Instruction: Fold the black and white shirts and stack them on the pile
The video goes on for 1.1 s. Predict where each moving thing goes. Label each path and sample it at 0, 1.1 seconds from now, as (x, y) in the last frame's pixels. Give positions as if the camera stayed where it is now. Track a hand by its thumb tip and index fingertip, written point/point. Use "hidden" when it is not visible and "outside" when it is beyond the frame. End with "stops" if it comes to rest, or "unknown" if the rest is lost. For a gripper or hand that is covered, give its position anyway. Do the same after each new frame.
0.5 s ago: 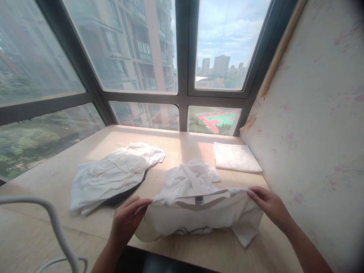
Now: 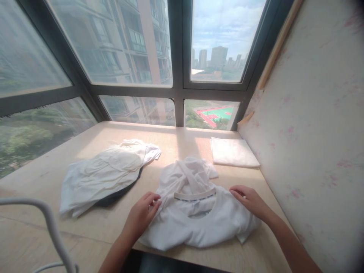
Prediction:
left hand: (160, 202)/(161, 202) (156, 193)/(156, 193)
right hand: (231, 191)/(229, 195) (239, 186)/(237, 186)

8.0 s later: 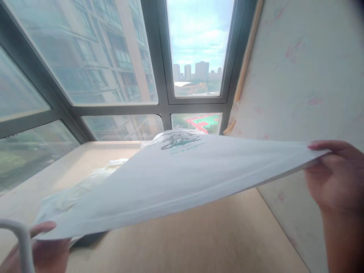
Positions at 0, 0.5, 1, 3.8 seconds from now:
white T-shirt with cartoon bear print: (182, 171) (186, 184) (191, 202) hidden

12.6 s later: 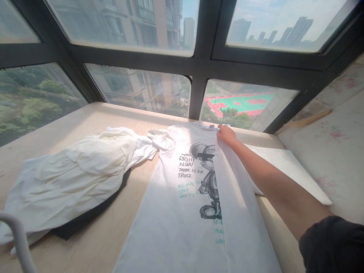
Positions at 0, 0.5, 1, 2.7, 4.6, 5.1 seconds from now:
white T-shirt with cartoon bear print: (200, 205) (204, 214) (204, 214) (193, 199) stops
right hand: (220, 133)/(218, 129) (220, 177)/(216, 168) (219, 181)/(215, 171) stops

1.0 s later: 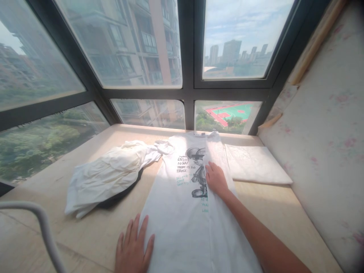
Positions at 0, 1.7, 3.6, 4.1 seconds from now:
white T-shirt with cartoon bear print: (196, 197) (190, 189) stops
left hand: (147, 238)/(146, 219) (160, 149)/(159, 150) (155, 139)/(153, 139) (168, 148)/(169, 145)

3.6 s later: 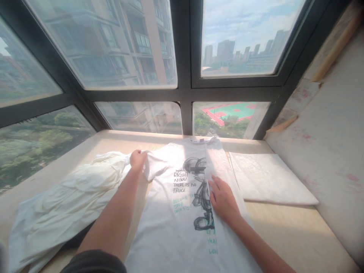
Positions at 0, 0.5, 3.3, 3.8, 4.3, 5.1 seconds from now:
white T-shirt with cartoon bear print: (191, 211) (190, 212) (221, 220) (217, 228) (211, 231) (211, 231)
left hand: (147, 149)/(146, 150) (164, 160)/(165, 156) unknown
right hand: (213, 192)/(208, 183) (213, 192)/(208, 183) (198, 149)/(201, 149) (211, 167)/(210, 161) outside/(242, 259) outside

